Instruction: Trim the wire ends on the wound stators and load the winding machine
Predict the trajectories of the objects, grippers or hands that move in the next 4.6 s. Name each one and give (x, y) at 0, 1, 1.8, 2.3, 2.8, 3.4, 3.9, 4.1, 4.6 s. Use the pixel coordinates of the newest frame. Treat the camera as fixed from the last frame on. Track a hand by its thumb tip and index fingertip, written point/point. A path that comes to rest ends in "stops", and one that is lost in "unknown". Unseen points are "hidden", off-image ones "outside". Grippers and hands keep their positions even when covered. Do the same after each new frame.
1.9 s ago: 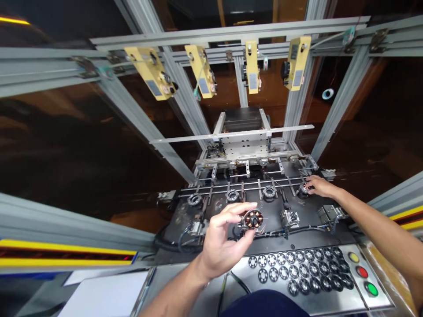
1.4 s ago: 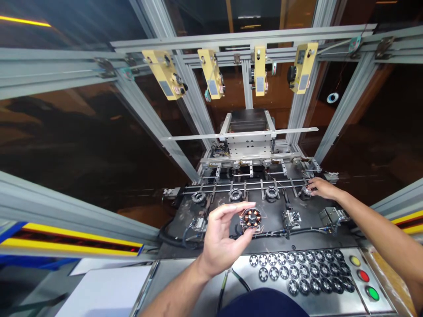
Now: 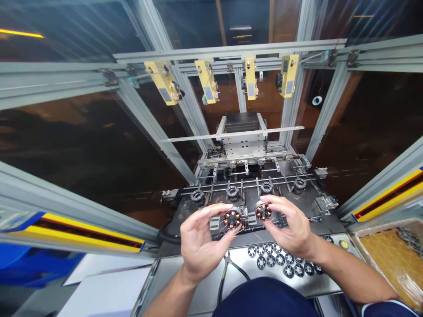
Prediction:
copper-wound stator: (232, 219) (217, 252) (183, 296) (187, 288) stops
copper-wound stator: (264, 211) (253, 242) (204, 287) (200, 284) stops
bare stator core: (261, 262) (261, 262) (261, 262) (261, 262) (262, 273) (216, 274) (206, 280) (207, 273) (209, 276)
left hand: (235, 227)/(209, 211) (199, 263)/(221, 229) (192, 298)/(182, 285) (190, 303)/(176, 292) (215, 282)/(209, 268) (195, 281)/(222, 256) (190, 286)/(211, 268) (201, 283)/(212, 262) (205, 288)/(216, 254)
right hand: (265, 219)/(265, 207) (260, 237)/(248, 246) (201, 299)/(199, 293) (269, 255)/(263, 247) (261, 282)/(259, 270) (213, 288)/(202, 278) (209, 284)/(198, 282) (209, 278)/(200, 274) (216, 276)/(212, 285)

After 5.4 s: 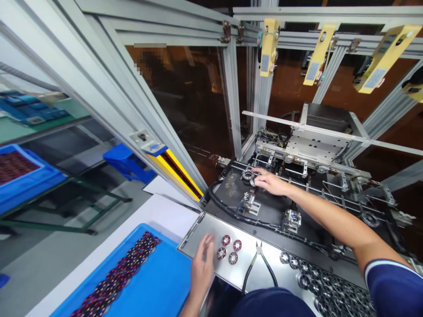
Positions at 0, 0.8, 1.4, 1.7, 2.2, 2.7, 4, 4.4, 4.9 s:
bare stator core: (253, 179) (247, 174) stops
bare stator core: (285, 257) (285, 257) (285, 257) (285, 257) (285, 257) (284, 265) outside outside (283, 185)
left hand: (212, 243)/(210, 234) (214, 248)/(209, 238) (215, 249)/(213, 240) (214, 250)/(214, 241) (217, 260)/(215, 249) (248, 273)/(248, 260) outside/(267, 282) outside/(280, 300) (245, 253)/(240, 246)
right hand: (252, 185)/(253, 188) (244, 177)/(243, 172) (246, 178)/(244, 173) (251, 186)/(246, 180) (283, 232)/(271, 222) (281, 276)/(280, 264) outside outside (278, 187)/(276, 184)

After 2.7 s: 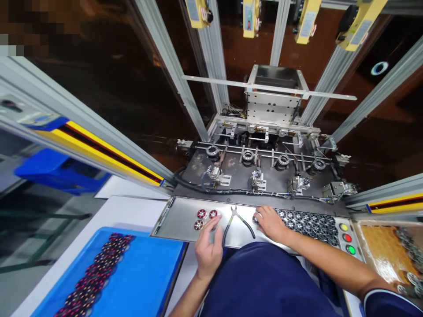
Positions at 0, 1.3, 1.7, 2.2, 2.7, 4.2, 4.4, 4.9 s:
bare stator core: (257, 217) (223, 240) (237, 245) (247, 153) (247, 156) stops
bare stator core: (273, 222) (273, 222) (273, 222) (273, 222) (273, 222) (273, 222) (270, 225) (273, 232)
left hand: (220, 228)/(220, 220) (223, 251)/(226, 224) (237, 257)/(241, 233) (214, 214)/(212, 212) (220, 215)/(219, 213) (267, 237)/(275, 225) (266, 236)/(270, 230) (267, 235)/(266, 230)
right hand: (255, 225)/(254, 217) (236, 247)/(218, 245) (248, 255)/(242, 267) (242, 154)/(241, 153) (244, 158)/(242, 155) (280, 187)/(268, 174) (305, 227)/(298, 214) (277, 240)/(273, 222)

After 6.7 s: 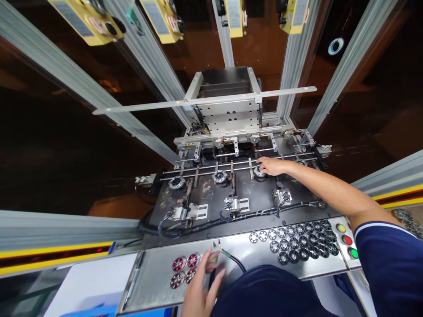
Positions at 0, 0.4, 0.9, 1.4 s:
bare stator core: (283, 258) (283, 258) (283, 258) (262, 263)
left hand: (218, 273)/(210, 250) (226, 273)/(227, 257) (273, 272)/(283, 261) (261, 269)/(262, 267)

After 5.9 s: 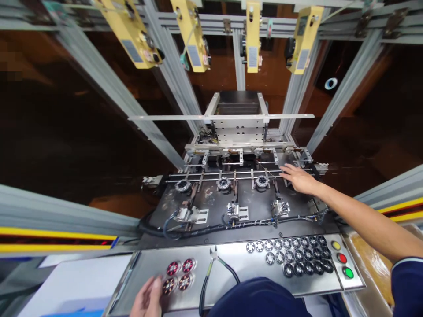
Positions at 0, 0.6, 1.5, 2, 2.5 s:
right hand: (293, 182)/(279, 177) (278, 185)/(260, 185) (238, 185)/(221, 186) (235, 187)/(221, 186) (293, 228)/(289, 214)

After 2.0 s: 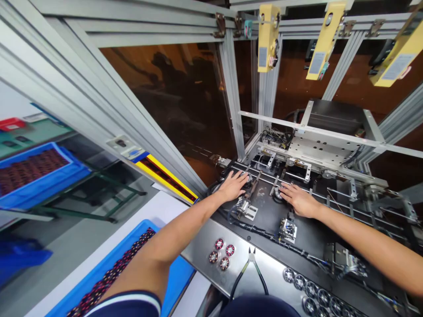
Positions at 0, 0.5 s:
left hand: (246, 191)/(250, 180) (225, 208)/(221, 194)
right hand: (294, 204)/(279, 195) outside/(401, 305)

